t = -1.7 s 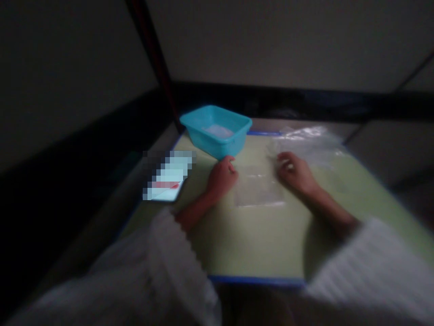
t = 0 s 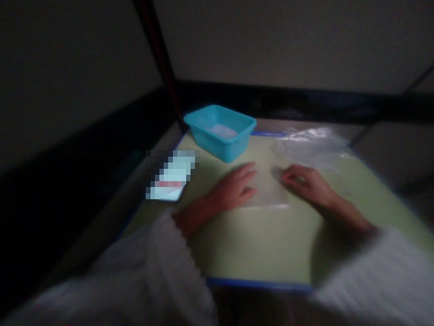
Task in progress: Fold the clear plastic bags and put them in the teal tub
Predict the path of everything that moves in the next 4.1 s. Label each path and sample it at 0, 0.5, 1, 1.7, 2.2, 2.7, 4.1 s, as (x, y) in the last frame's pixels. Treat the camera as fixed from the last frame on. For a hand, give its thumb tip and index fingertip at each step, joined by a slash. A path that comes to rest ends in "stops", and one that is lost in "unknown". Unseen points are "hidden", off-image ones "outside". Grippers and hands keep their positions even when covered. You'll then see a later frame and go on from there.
left hand: (255, 191)/(259, 175) (272, 226)/(287, 203) (273, 233)/(288, 207) (278, 233)/(292, 211) (249, 199)/(264, 184) (248, 207)/(258, 184) (234, 180)/(240, 169)
right hand: (285, 180)/(283, 183) (286, 185)/(284, 187) (285, 184)/(284, 185) (285, 184)/(284, 185) (294, 180)/(287, 181) (293, 186)/(279, 183) (294, 182)/(282, 176)

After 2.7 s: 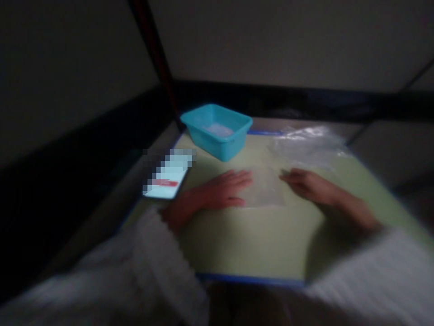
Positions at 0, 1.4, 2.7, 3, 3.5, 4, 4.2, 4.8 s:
clear plastic bag: (260, 187) (261, 186) (254, 182) (250, 180) (254, 178) stops
left hand: (244, 206)/(254, 183) (231, 179)/(237, 168) (219, 171)/(231, 165) (223, 171)/(229, 166) unknown
right hand: (289, 184)/(276, 181) (290, 181)/(278, 174) (265, 207)/(255, 200) (255, 205)/(248, 190) (248, 203)/(243, 179) stops

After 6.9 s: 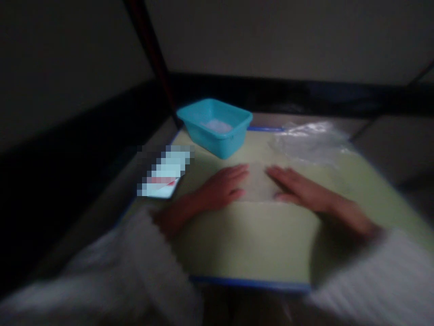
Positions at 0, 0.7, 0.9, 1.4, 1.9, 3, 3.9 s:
left hand: (243, 193)/(250, 175) (244, 206)/(249, 176) (251, 217)/(258, 183) (254, 230)/(270, 204) (243, 211)/(250, 199) (244, 210)/(248, 200) (239, 182)/(243, 182)
right hand: (276, 199)/(266, 171) (285, 208)/(273, 169) (278, 204)/(268, 170) (280, 203)/(272, 169) (290, 205)/(291, 208) (290, 202)/(285, 203) (295, 182)/(286, 181)

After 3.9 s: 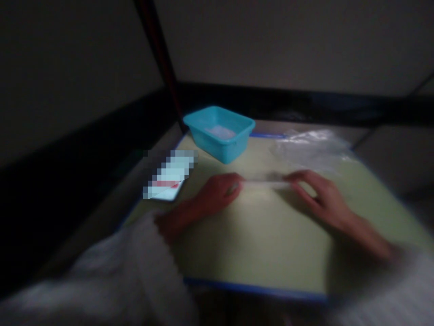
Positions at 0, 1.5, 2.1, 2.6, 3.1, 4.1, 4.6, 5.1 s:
clear plastic bag: (264, 185) (264, 202) (258, 199) stops
left hand: (240, 187)/(244, 186) (248, 210)/(248, 189) (230, 175)/(224, 158) (232, 173)/(231, 168) (233, 175)/(233, 172) (252, 212)/(253, 182) (238, 170)/(253, 183) unknown
right hand: (295, 187)/(287, 186) (281, 180)/(287, 187) (293, 226)/(304, 233) (283, 212)/(270, 176) (287, 225)/(269, 182) (275, 217)/(264, 180) (290, 213)/(286, 217) (291, 225)/(303, 232)

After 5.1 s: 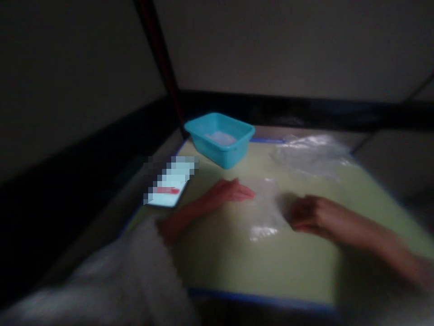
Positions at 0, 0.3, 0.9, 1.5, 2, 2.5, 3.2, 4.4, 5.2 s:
clear plastic bag: (260, 207) (260, 207) (259, 207) (261, 206) (260, 207) (259, 207) (257, 187) (261, 197) (257, 198)
right hand: (293, 232)/(305, 239) (293, 228)/(302, 236) (293, 226)/(301, 235) (296, 224)/(292, 230) (290, 214)/(279, 211) (289, 212)/(277, 205) (278, 189)/(283, 188) (283, 192)/(285, 187) (271, 201)/(266, 187)

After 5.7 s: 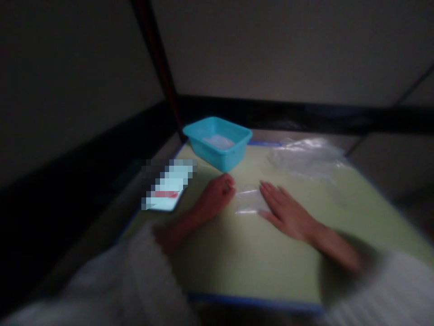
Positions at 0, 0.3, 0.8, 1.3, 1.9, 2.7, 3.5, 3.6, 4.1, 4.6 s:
clear plastic bag: (255, 200) (264, 207) (261, 202) (260, 201) (261, 200) (256, 208) stops
left hand: (235, 192)/(234, 189) (268, 220)/(267, 193) (267, 224)/(260, 194) (256, 220)/(249, 193) (243, 218)/(252, 190) (238, 201)/(248, 188) (260, 227)/(252, 195) (260, 227)/(252, 195) (261, 227)/(252, 195) (260, 236)/(253, 194)
right hand: (260, 215)/(258, 187) (259, 216)/(257, 190) (262, 216)/(261, 188) (268, 214)/(268, 187) (285, 189)/(278, 187) (282, 218)/(281, 221) (278, 226)/(277, 229) (279, 227)/(278, 229) (279, 227)/(282, 234) (277, 231)/(281, 238)

